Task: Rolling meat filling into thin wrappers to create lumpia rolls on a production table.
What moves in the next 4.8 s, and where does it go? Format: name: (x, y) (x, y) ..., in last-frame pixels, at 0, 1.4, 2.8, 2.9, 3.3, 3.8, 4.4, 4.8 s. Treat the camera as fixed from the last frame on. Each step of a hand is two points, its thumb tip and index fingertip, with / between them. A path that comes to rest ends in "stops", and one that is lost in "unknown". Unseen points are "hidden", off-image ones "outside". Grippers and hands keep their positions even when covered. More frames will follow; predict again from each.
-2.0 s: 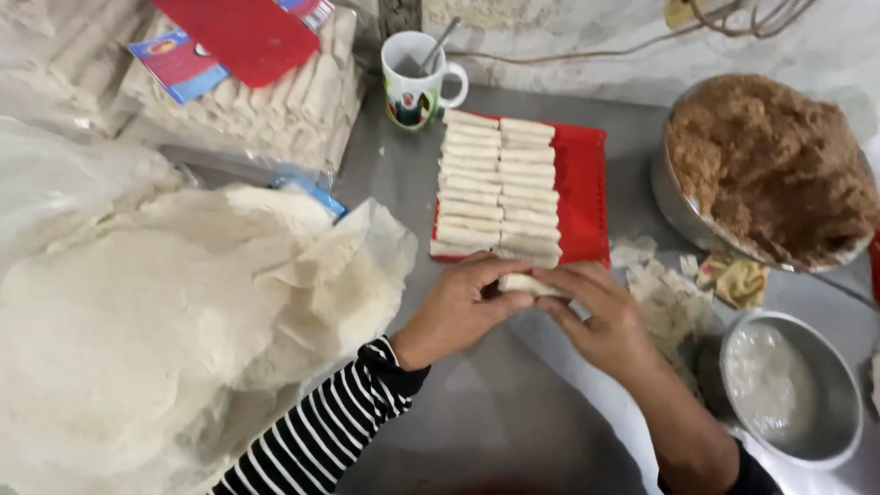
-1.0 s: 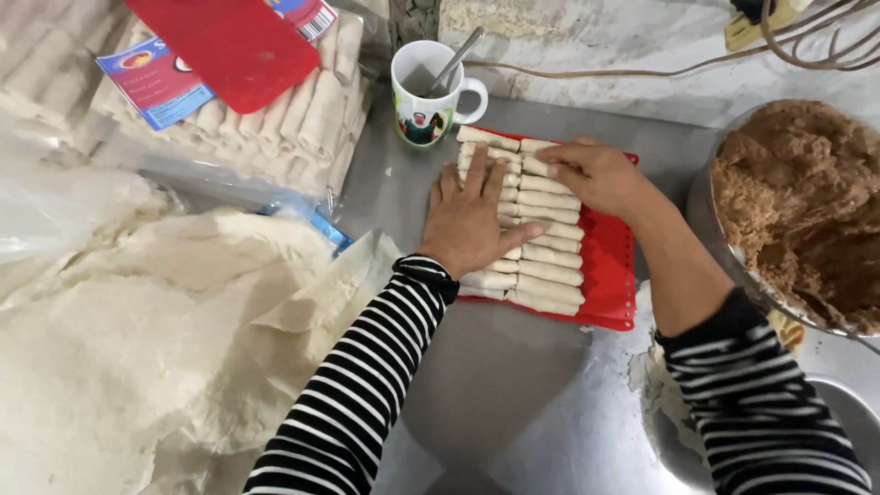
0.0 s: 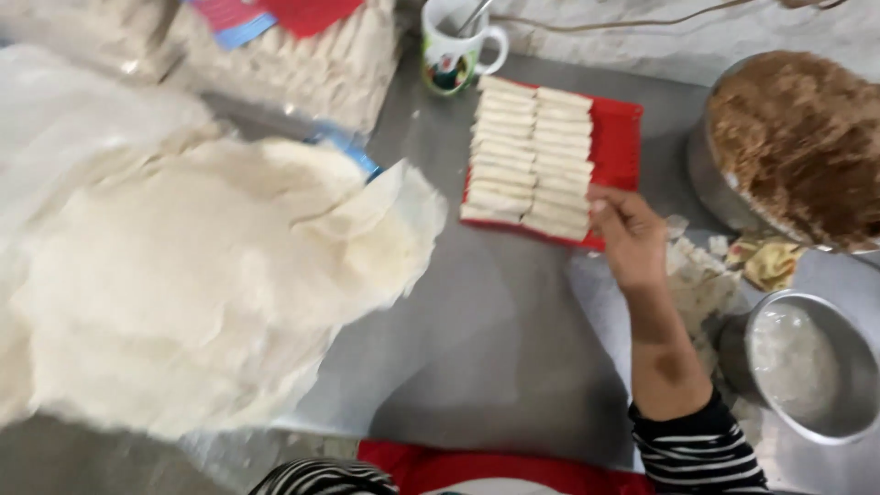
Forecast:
thin lumpia wrapper: hidden (530, 337) (525, 318) (528, 324) (526, 326) (522, 337) (536, 340) (550, 344)
left hand: (503, 304)/(525, 269) (493, 262)/(505, 271) (574, 378)/(585, 361) (577, 384)/(589, 369) (587, 388)/(589, 363) (559, 342)/(561, 315) (552, 340)/(556, 315) (544, 324)/(549, 305)
right hand: (600, 203)/(593, 192) (604, 312)/(618, 278) (624, 373)/(613, 374) (634, 359)/(605, 373) (605, 351)/(601, 348) (581, 351)/(574, 345) (585, 332)/(585, 322) (592, 338)/(590, 328)

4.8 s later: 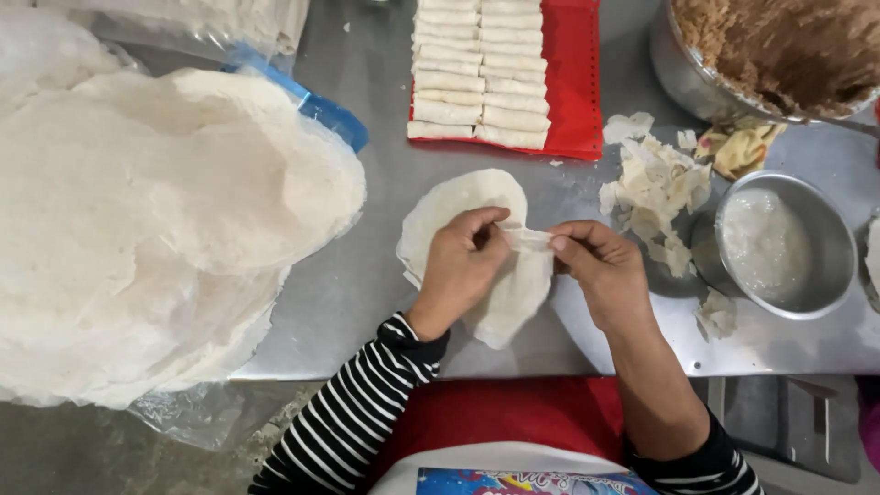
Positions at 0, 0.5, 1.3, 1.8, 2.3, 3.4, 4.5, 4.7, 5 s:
thin lumpia wrapper: (512, 253) (509, 250) (528, 257) (537, 275) (531, 268) (539, 265) (538, 254) (537, 262) (536, 250)
thin lumpia wrapper: hidden hidden (488, 259) (498, 271) (508, 273) hidden hidden hidden hidden
left hand: (501, 231)/(506, 211) (491, 232)/(502, 222) (496, 234)/(514, 220) (532, 233)/(541, 228) (530, 224)/(529, 201) (540, 200)/(551, 199) (507, 203)/(521, 212) (523, 223)/(523, 216) (533, 209)/(550, 202)
right hand: (555, 241)/(552, 232) (553, 231)/(550, 221) (571, 230)/(570, 216) (565, 247)/(572, 216) (572, 236)/(565, 223) (553, 223)/(551, 208) (588, 197)/(576, 198) (568, 217)/(557, 217) (535, 232)/(544, 192)

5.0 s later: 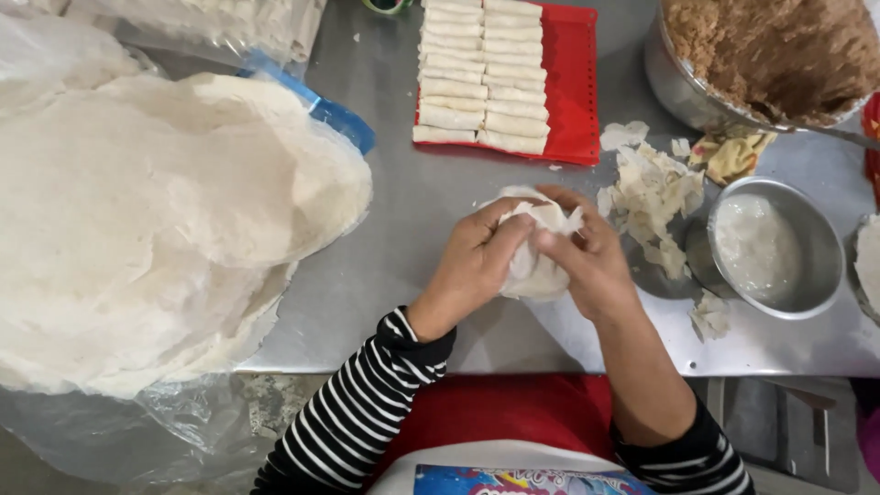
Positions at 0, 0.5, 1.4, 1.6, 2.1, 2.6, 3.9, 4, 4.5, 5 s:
thin lumpia wrapper: (535, 247) (515, 250) (532, 329) (522, 262) (513, 255) stops
metal fork: (824, 131) (824, 131) (824, 131) (824, 131) (824, 131) (824, 131) (824, 91) (718, 169) (584, 263) (573, 260)
left hand: (532, 206)/(548, 200) (511, 225)/(511, 226) (499, 269)/(518, 253) (470, 205)/(457, 170) (456, 297)/(458, 281) (475, 311)/(458, 315) (482, 309)/(458, 252) (497, 289)/(455, 221) (512, 311)/(499, 233) (498, 353)/(490, 271)
right hand: (533, 230)/(543, 194) (524, 206)/(526, 216) (600, 273)/(570, 230) (570, 195)/(575, 165) (719, 245)/(744, 218) (511, 246)/(529, 180) outside/(871, 90) (776, 185)/(760, 163) (627, 254)/(597, 255) (614, 257)/(587, 249)

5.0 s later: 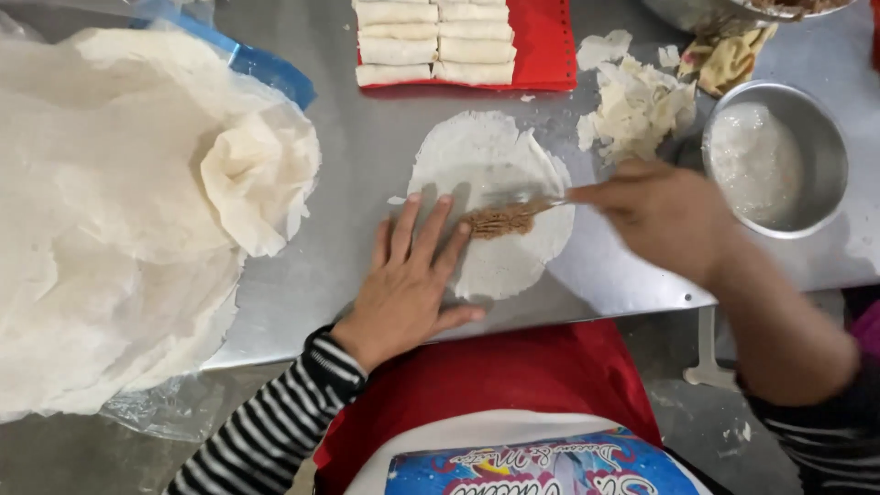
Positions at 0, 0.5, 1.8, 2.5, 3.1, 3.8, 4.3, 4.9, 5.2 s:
thin lumpia wrapper: (491, 203) (491, 192) (508, 139) (478, 216) (474, 221) (479, 216) (503, 213) (499, 164) (491, 95)
metal fork: (557, 203) hidden (828, 9) stops
left hand: (484, 314)/(466, 226) (468, 225)/(462, 214) (434, 178)/(446, 167) (487, 260)/(490, 225) (499, 287)/(507, 252) (480, 300)/(492, 258) (494, 226)/(489, 181) (482, 183)/(487, 152) (460, 105)/(464, 85)

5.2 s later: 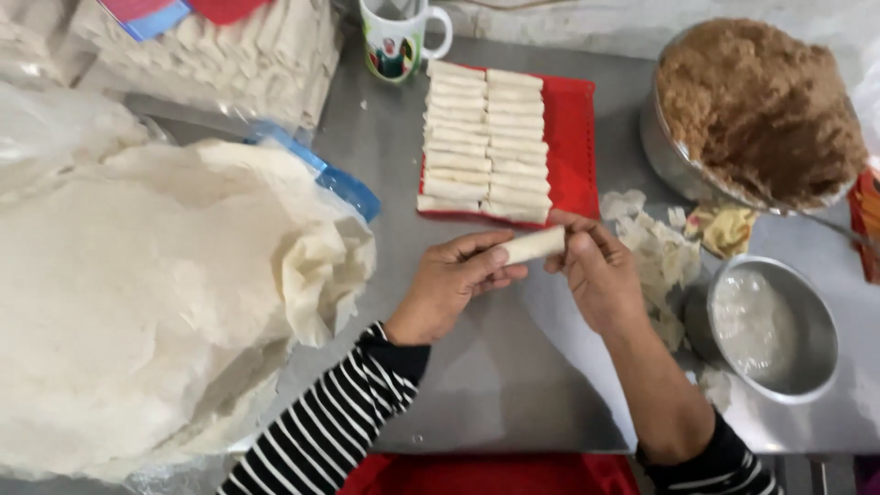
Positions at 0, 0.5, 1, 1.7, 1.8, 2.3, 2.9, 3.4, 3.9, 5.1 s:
thin lumpia wrapper: (532, 246) (529, 59) (449, 70) (458, 81) stops
thin lumpia wrapper: (326, 275) (326, 275) hidden hidden hidden (315, 263) (329, 253) (502, 336) (540, 351) (520, 331)
left hand: (508, 256)/(511, 236) (435, 115)/(434, 82) (429, 85)/(421, 62) (444, 91)/(443, 80) (444, 94)/(442, 84) (358, 268)/(338, 232) (342, 295)/(335, 287) (459, 319)/(475, 321) (498, 304)/(491, 312) (498, 401)/(490, 354)
right hand: (563, 241)/(552, 227) (525, 76)/(531, 67) (469, 68)/(460, 61) (475, 82)/(461, 71) (479, 86)/(459, 75) (526, 145)/(513, 123) (508, 309)/(494, 288) (537, 356)/(534, 320) (607, 316)/(606, 313) (480, 355)/(488, 278)

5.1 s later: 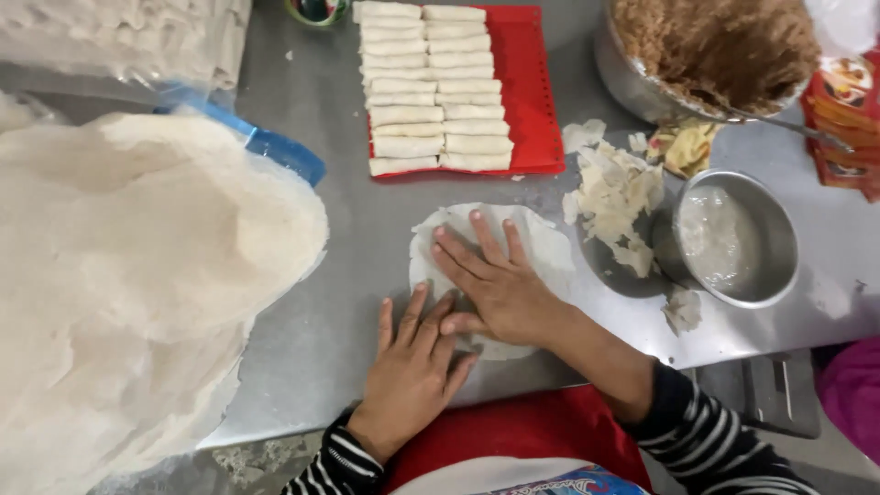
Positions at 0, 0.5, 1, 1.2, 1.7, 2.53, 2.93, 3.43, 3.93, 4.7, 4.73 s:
thin lumpia wrapper: (491, 278) (491, 278) (491, 278) (491, 278) (491, 278) (491, 278) (494, 272) (496, 248) (496, 247) (478, 302) (473, 301)
metal fork: (773, 122) (780, 111) (736, 52) (747, 96) (595, 274) (551, 258) (637, 212) (785, 130) stops
left hand: (477, 356)/(464, 309) (478, 359)/(465, 318) (476, 354)/(463, 316) (475, 353)/(463, 312) (508, 324)/(503, 278) (481, 347)/(461, 274) (473, 323)/(466, 313) (480, 302)/(484, 285) (465, 301)/(465, 280) (414, 346)/(424, 333) (418, 345)/(427, 330)
right hand: (456, 313)/(455, 232) (779, 142)/(775, 130) (791, 77)/(745, 47) (780, 111)/(753, 91) (609, 273)/(585, 255) (612, 260)/(584, 249) unknown

